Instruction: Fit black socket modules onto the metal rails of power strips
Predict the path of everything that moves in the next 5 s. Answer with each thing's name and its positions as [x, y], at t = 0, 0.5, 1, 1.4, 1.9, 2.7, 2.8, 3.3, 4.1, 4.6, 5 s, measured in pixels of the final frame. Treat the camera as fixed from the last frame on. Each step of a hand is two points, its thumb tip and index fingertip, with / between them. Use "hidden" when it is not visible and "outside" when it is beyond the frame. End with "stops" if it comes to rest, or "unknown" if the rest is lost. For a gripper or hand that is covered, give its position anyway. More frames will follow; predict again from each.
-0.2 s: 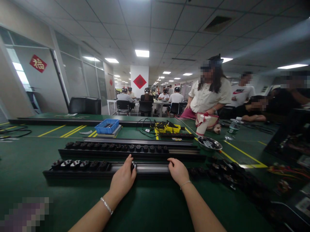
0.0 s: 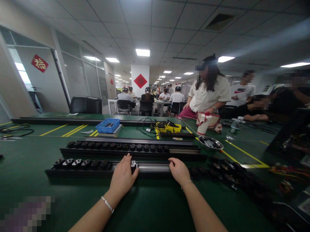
black socket module: [134, 164] [138, 165] [143, 165] [144, 166] [146, 166] [149, 165] [149, 165] [153, 165] [154, 165] [159, 165] [160, 165]
left hand: [136, 168]/[131, 156] [141, 173]/[136, 160] [144, 175]/[141, 161] [142, 176]/[142, 164] [143, 177]/[144, 164] [144, 179]/[145, 163] [145, 178]/[145, 163] [143, 178]/[146, 165] stops
right hand: [172, 163]/[168, 160] [172, 163]/[168, 161] [172, 163]/[168, 161] [172, 163]/[168, 161] [172, 162]/[168, 160] [149, 167]/[150, 161] [148, 168]/[149, 160] [151, 168]/[151, 162] [151, 166]/[153, 164] [157, 165]/[158, 165] [159, 166]/[160, 165]

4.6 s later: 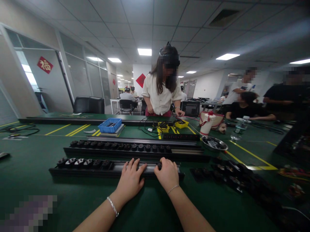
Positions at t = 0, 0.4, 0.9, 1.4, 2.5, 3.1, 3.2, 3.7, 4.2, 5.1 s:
black socket module: [160, 166] [161, 165] [162, 165] [168, 164] [170, 164] [171, 164] [171, 164] [170, 164] [173, 164] [179, 163]
right hand: [159, 165]/[160, 165] [160, 166]/[161, 165] [161, 166]/[161, 165] [165, 166]/[167, 163] [168, 166]/[169, 163] [170, 166]/[169, 163] [170, 166]/[170, 163] [169, 166]/[170, 163] [171, 166]/[172, 160] [175, 166]/[177, 159]

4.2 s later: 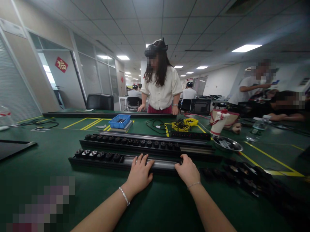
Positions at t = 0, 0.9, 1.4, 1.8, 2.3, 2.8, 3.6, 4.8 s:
black socket module: [183, 162] [188, 161] [189, 162] [190, 163] [191, 162] [193, 163] [195, 165] [203, 172]
left hand: [151, 173]/[154, 161] [151, 173]/[154, 161] [151, 173]/[152, 165] [150, 173]/[150, 167] [150, 173]/[150, 167] [150, 173]/[150, 167] [152, 171]/[151, 165] [127, 157]/[128, 152]
right hand: [180, 163]/[181, 158] [183, 164]/[185, 157] [185, 164]/[186, 158] [185, 164]/[186, 159] [187, 164]/[187, 160] [188, 164]/[189, 160] [194, 166]/[192, 163] [179, 162]/[175, 159]

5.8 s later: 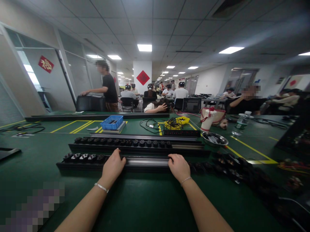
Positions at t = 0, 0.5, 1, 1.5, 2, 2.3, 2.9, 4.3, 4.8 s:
black socket module: [120, 158] [122, 158] [123, 159] [126, 160] [129, 160] [131, 160] [133, 159] [139, 160] [141, 159]
left hand: [123, 157]/[120, 151] [125, 158]/[123, 152] [128, 164]/[119, 152] [128, 169]/[124, 153] [133, 168]/[128, 153] [135, 168]/[130, 153] [133, 173]/[130, 156] [135, 175]/[136, 157] [137, 174]/[138, 158]

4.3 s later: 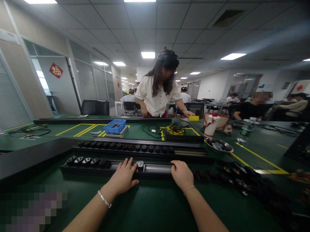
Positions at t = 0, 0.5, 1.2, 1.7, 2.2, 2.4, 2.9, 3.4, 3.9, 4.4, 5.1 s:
black socket module: [141, 166] [142, 165] [146, 165] [147, 166] [147, 166] [149, 166] [152, 167] [153, 166] [156, 167] [157, 167] [160, 167]
left hand: [136, 181]/[138, 163] [139, 181]/[140, 163] [141, 180]/[143, 164] [141, 179]/[145, 164] [142, 180]/[145, 166] [142, 180]/[146, 166] [144, 181]/[148, 165] [146, 185]/[150, 166] [148, 184]/[152, 166] stops
right hand: [174, 166]/[170, 163] [174, 166]/[170, 163] [174, 166]/[171, 163] [174, 166]/[171, 163] [174, 166]/[171, 163] [174, 166]/[170, 163] [174, 166]/[170, 163] [174, 166]/[170, 163] [173, 165]/[170, 163] [161, 168]/[158, 161] [159, 167]/[159, 163]

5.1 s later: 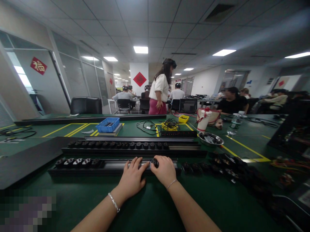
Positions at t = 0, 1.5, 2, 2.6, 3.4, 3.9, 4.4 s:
black socket module: [155, 163] [162, 162] [164, 161] [165, 161] [166, 161] [168, 161] [170, 160]
left hand: [142, 179]/[149, 163] [141, 179]/[149, 163] [142, 179]/[149, 163] [109, 161]/[106, 154] [103, 162]/[99, 162] stops
right hand: [154, 163]/[154, 159] [161, 163]/[162, 161] [162, 163]/[163, 160] [164, 163]/[163, 160] [164, 164]/[167, 158] [167, 163]/[167, 160] [168, 163]/[168, 159]

